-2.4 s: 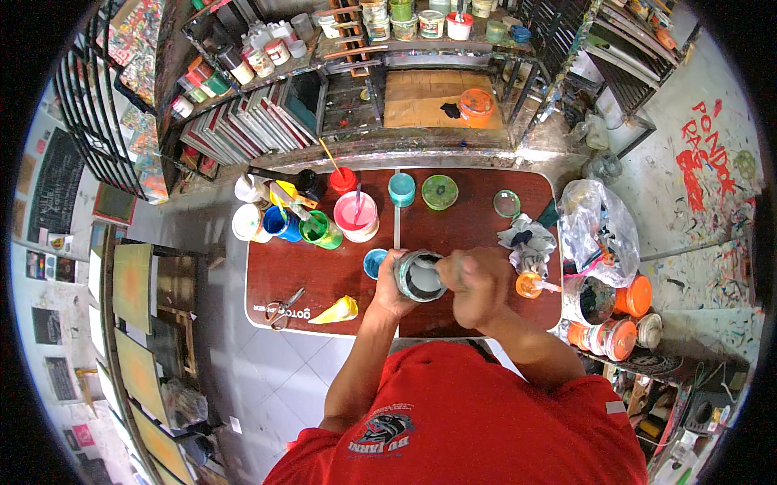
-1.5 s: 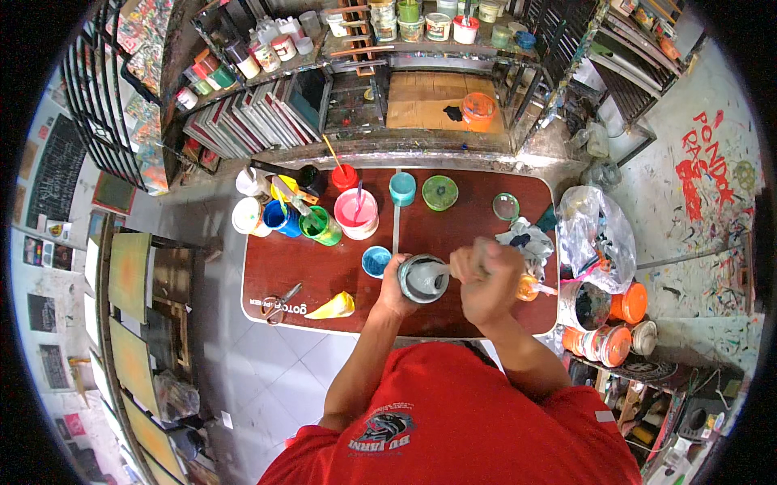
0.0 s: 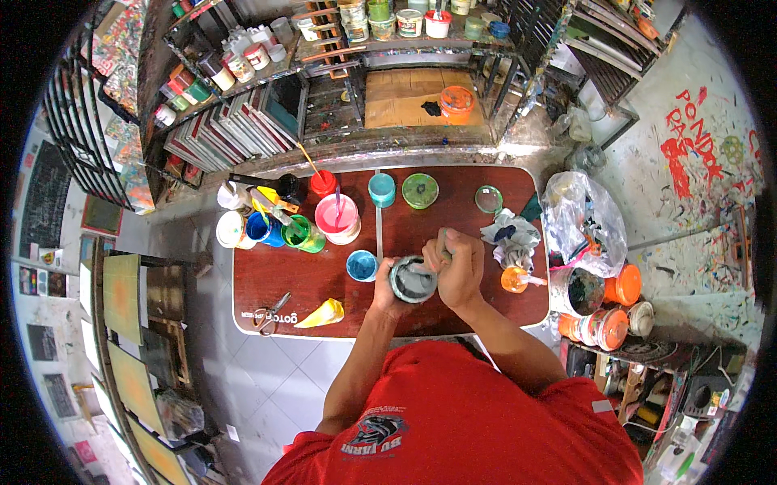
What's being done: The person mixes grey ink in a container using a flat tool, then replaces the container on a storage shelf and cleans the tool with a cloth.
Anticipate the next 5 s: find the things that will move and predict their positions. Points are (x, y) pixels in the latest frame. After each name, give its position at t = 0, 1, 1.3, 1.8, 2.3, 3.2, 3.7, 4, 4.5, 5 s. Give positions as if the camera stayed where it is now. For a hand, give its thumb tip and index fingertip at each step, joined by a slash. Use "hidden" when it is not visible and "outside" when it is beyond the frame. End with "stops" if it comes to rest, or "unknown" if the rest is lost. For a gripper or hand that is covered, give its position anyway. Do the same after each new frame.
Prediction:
jar of grey ink: (413, 280) (386, 248) (387, 247) (422, 272) (414, 236) (398, 280) (404, 290) (407, 249) (432, 224) (428, 242)
wooden-handled spatula: (435, 257) (361, 175) (373, 173) (429, 209) (416, 176) (345, 288) (348, 323) (409, 215) (468, 182) (445, 194)
orange spray bottle: (516, 280) (516, 280) (520, 280) (525, 284) (478, 317) (505, 310) (501, 315) (474, 306) (464, 303) (471, 304)
left hand: (392, 257)/(417, 256) (371, 234)/(398, 229) (368, 235)/(398, 226) (403, 259)/(430, 256) (392, 226)/(416, 218) (398, 261)/(426, 265) (404, 273)/(436, 264) (390, 240)/(417, 233) (394, 217)/(423, 202) (405, 227)/(438, 223)
right hand: (445, 238)/(449, 255) (503, 284)/(545, 286) (514, 272)/(544, 280) (529, 271)/(545, 266) (462, 295)/(461, 279) (472, 288)/(462, 271) (470, 310)/(458, 288) (452, 301)/(455, 289) (442, 283)/(443, 267) (453, 296)/(455, 280)

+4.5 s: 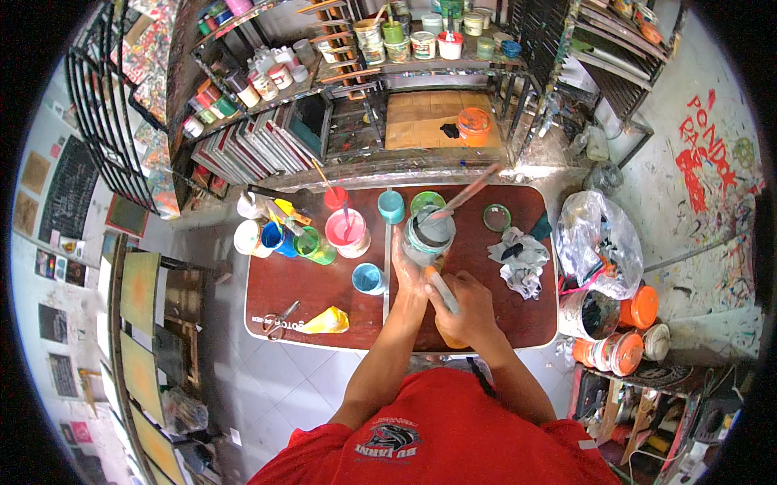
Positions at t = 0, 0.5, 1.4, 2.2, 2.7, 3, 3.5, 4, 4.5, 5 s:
jar of grey ink: (429, 236) (425, 254) (391, 282) (388, 283) (390, 296) (388, 298) (389, 295) (408, 269) (414, 218) (396, 200)
wooden-handled spatula: (465, 195) (443, 208) (385, 251) (373, 248) (380, 259) (376, 260) (378, 256) (406, 216) (384, 131) (355, 103)
orange spray bottle: (448, 309) (459, 314) (500, 314) stops
small grey rag: hidden hidden hidden (551, 244) (541, 272) (537, 269) (535, 268) (640, 258) (485, 227) (440, 209)
left hand: (392, 228)/(421, 215) (404, 238)/(435, 236) (379, 265)/(407, 264) (373, 267)/(405, 264) (374, 277)/(413, 276) (371, 281)/(412, 280) (373, 279)/(401, 278) (391, 254)/(420, 254) (393, 202)/(419, 191) (356, 199)/(390, 175)
right hand: (431, 291)/(434, 276) (445, 307)/(448, 291) (531, 305)/(539, 287) (563, 232)/(561, 239) (552, 278)/(561, 277) (521, 289)/(528, 276) (532, 271)/(534, 271) (671, 222)/(655, 214) (506, 210)/(509, 195) (415, 272)/(422, 220)

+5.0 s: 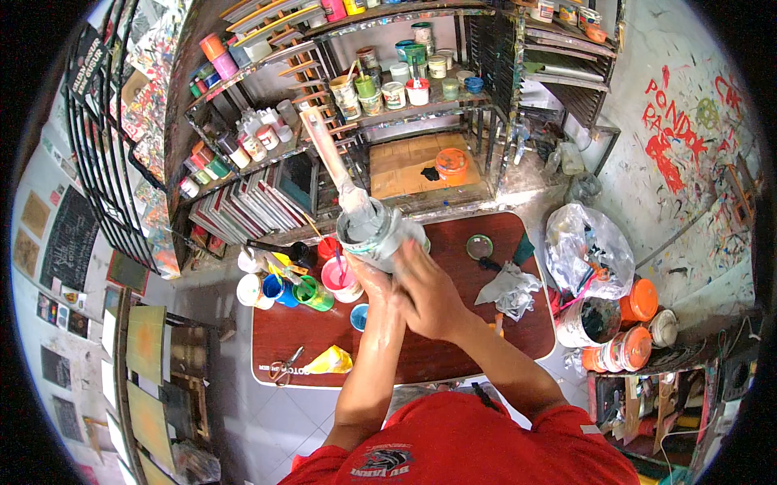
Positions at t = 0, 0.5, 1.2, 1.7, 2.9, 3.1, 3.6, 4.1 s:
jar of grey ink: (374, 236) (380, 226) (394, 241) (409, 266) (392, 282) (376, 263) (378, 258) (382, 245)
wooden-handled spatula: (330, 158) (357, 152) (386, 155) (404, 193) (406, 215) (373, 190) (383, 178) (381, 164)
small grey rag: (409, 236) (407, 223) (418, 227) (440, 284) (489, 241) (505, 214) (526, 278) (546, 302)
left hand: (340, 240)/(367, 216) (361, 239)/(389, 217) (375, 223)/(401, 210) (396, 239)/(424, 245) (376, 259)/(410, 263) (355, 249)/(386, 243) (348, 255)/(373, 239) (350, 247)/(369, 231)
right hand: (396, 293)/(395, 248) (391, 298)/(395, 248) (432, 258)/(423, 227) (447, 237)/(434, 254) (506, 219)/(489, 222) (518, 219)/(505, 208) (527, 300)/(534, 276) (548, 274)/(548, 274)

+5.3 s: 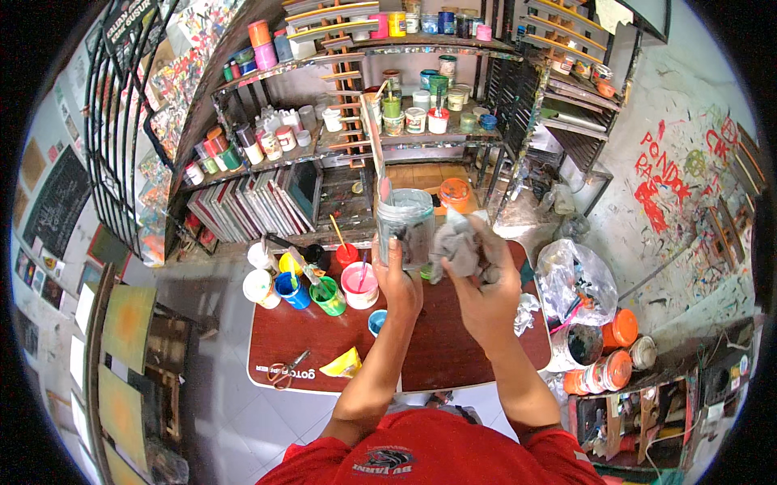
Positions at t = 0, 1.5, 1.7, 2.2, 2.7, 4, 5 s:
jar of grey ink: (406, 228) (391, 325) (388, 328) (401, 322) (452, 282) (433, 271) (424, 289)
wooden-handled spatula: (375, 148) (361, 211) (364, 223) (390, 214) (436, 197) (398, 183) (399, 206)
small grey rag: (460, 246) (437, 284) (427, 285) (521, 286) (591, 342) hidden hidden
large grey cloth: hidden hidden hidden hidden (555, 296) (550, 264) (590, 260)
left hand: (390, 238)/(390, 217) (379, 353)/(386, 296) (375, 358)/(391, 299) (368, 343)/(417, 298) (421, 291)/(458, 256) (408, 283)/(430, 249) (395, 301)/(423, 263)
right hand: (448, 261)/(470, 224) (425, 291)/(426, 274) (421, 293)/(419, 279) (531, 274)/(520, 269) (601, 342)/(595, 338) (548, 270)/(550, 272) (588, 220)/(590, 228)

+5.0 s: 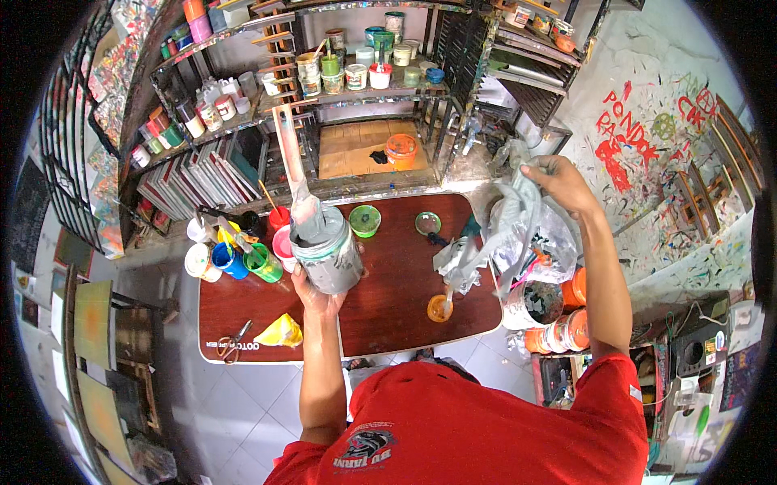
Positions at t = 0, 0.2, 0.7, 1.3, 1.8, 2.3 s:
jar of grey ink: (327, 251) (338, 253) (369, 245) (352, 239) (334, 221) (349, 193)
wooden-handled spatula: (294, 164) (309, 156) (354, 146) (328, 143) (303, 119) (302, 107)
large grey cloth: (512, 212) (490, 202) (517, 209) (591, 134) (536, 307) (491, 170)
left hand: (291, 266)/(329, 223) (296, 261)/(341, 221) (328, 252)/(378, 217) (310, 245)/(361, 208) (297, 229)/(343, 194) (314, 206)/(335, 172)
right hand: (525, 168)/(529, 178) (512, 180)/(519, 187) (535, 150)/(536, 152) (644, 70)/(626, 69) (553, 300)/(548, 287) (475, 196)/(487, 168)

